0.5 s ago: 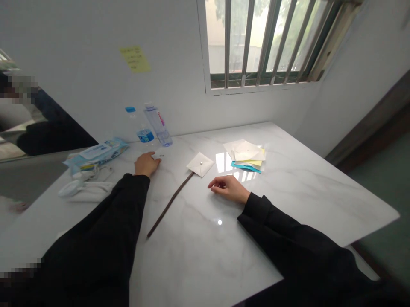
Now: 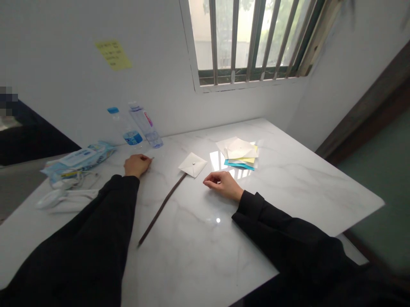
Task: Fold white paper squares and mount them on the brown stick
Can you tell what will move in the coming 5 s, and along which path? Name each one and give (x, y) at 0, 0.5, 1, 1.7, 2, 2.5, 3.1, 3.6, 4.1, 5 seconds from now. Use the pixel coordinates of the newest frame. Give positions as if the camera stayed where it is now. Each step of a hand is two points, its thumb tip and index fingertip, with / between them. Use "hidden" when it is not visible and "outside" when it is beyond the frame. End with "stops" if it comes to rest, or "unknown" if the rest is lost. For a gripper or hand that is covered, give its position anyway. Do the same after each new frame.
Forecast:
white paper sheet: (47, 277) (47, 277) (47, 277) (47, 277) (47, 277) (47, 277) (47, 277) (47, 277) (47, 277) (64, 274)
small metal pin: (152, 159) (155, 158) hidden hidden hidden (212, 189) (208, 191) hidden hidden hidden
left hand: (151, 160)/(149, 161) (155, 158)/(152, 157) (150, 165)/(146, 165) (152, 183)/(153, 185) (197, 188)/(199, 189) (211, 192)/(213, 194) (199, 193)/(198, 192) (128, 237)/(120, 226) (128, 240)/(121, 229) (109, 239)/(103, 229)
right hand: (206, 184)/(206, 186) (205, 184)/(205, 186) (208, 180)/(208, 183) (209, 179)/(209, 181) (210, 177)/(209, 180) (209, 178)/(209, 180) (210, 200)/(207, 189) (212, 191)/(210, 192) (223, 179)/(221, 179) (227, 176)/(224, 176)

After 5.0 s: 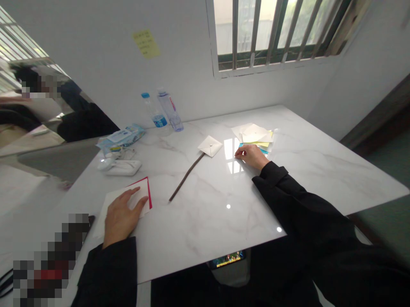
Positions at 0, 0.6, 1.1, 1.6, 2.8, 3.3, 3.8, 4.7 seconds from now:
white paper sheet: (123, 204) (123, 203) (123, 202) (116, 194) (196, 175) (191, 171) (192, 175) (186, 178)
left hand: (144, 195)/(138, 189) (141, 197)/(123, 196) (137, 197)/(127, 192) (125, 189)/(99, 183) (198, 163)/(204, 159) (191, 164)/(190, 153) (198, 171)/(198, 160) (188, 158)/(202, 158)
right hand: (238, 156)/(235, 156) (237, 155)/(235, 155) (218, 173)/(216, 174) (227, 164)/(224, 164) (213, 163)/(211, 155) (214, 160)/(211, 163) (217, 174)/(206, 174) (209, 179)/(206, 181)

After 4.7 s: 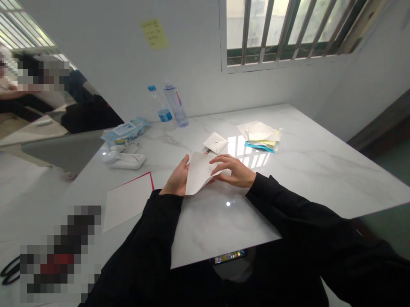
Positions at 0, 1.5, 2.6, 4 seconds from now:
white paper sheet: (201, 172) (208, 174) stops
right hand: (215, 176)/(211, 177) (214, 169)/(217, 167) (214, 170)/(216, 169) (215, 168)/(215, 165)

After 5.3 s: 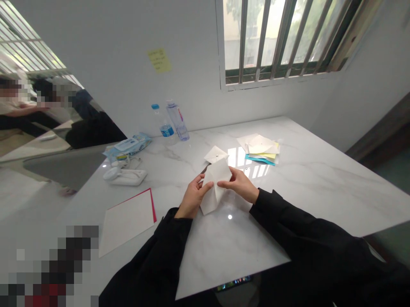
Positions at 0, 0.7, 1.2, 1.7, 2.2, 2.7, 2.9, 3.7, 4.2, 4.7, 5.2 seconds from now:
white paper sheet: (215, 185) (215, 191) (216, 185) (215, 197) (216, 187) (215, 189) stops
left hand: (216, 182)/(210, 178) (206, 174)/(210, 169) (210, 180)/(206, 167) (208, 185)/(204, 164) (226, 209)/(221, 197) (216, 200)/(214, 203) (217, 201)/(216, 195) (216, 202)/(218, 187) (214, 202)/(221, 194) (216, 207)/(219, 204) (216, 207)/(217, 207)

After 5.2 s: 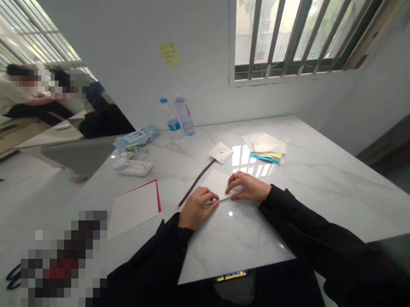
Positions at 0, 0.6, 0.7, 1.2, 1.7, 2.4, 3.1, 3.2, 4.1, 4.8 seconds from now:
left hand: (218, 201)/(219, 201) (216, 195)/(210, 177) (216, 196)/(210, 177) (214, 198)/(212, 175) (217, 198)/(222, 193) (216, 201)/(220, 196) (217, 200)/(219, 197) (216, 199)/(219, 197) stops
right hand: (231, 199)/(226, 195) (232, 198)/(226, 193) (232, 198)/(225, 190) (230, 196)/(224, 187) (229, 195)/(224, 189) (228, 196)/(223, 192) (229, 199)/(223, 196) (228, 196)/(223, 195) (222, 196)/(226, 194) (226, 195)/(227, 193)

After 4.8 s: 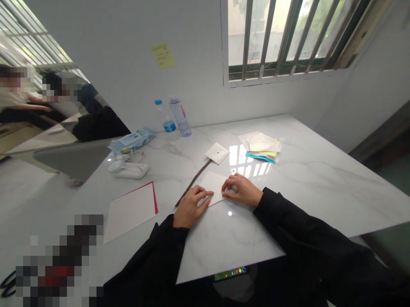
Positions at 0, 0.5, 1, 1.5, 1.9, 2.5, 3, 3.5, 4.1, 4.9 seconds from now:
white paper sheet: (214, 188) (214, 188) (218, 192) (219, 194) (220, 196) stops
right hand: (223, 195)/(223, 193) (227, 195)/(225, 194) (226, 195)/(223, 194) (229, 186)/(226, 176) (230, 188)/(225, 177) (228, 188)/(225, 168) (229, 189)/(220, 176) (225, 194)/(220, 191) (226, 191)/(221, 176) (230, 183)/(228, 167)

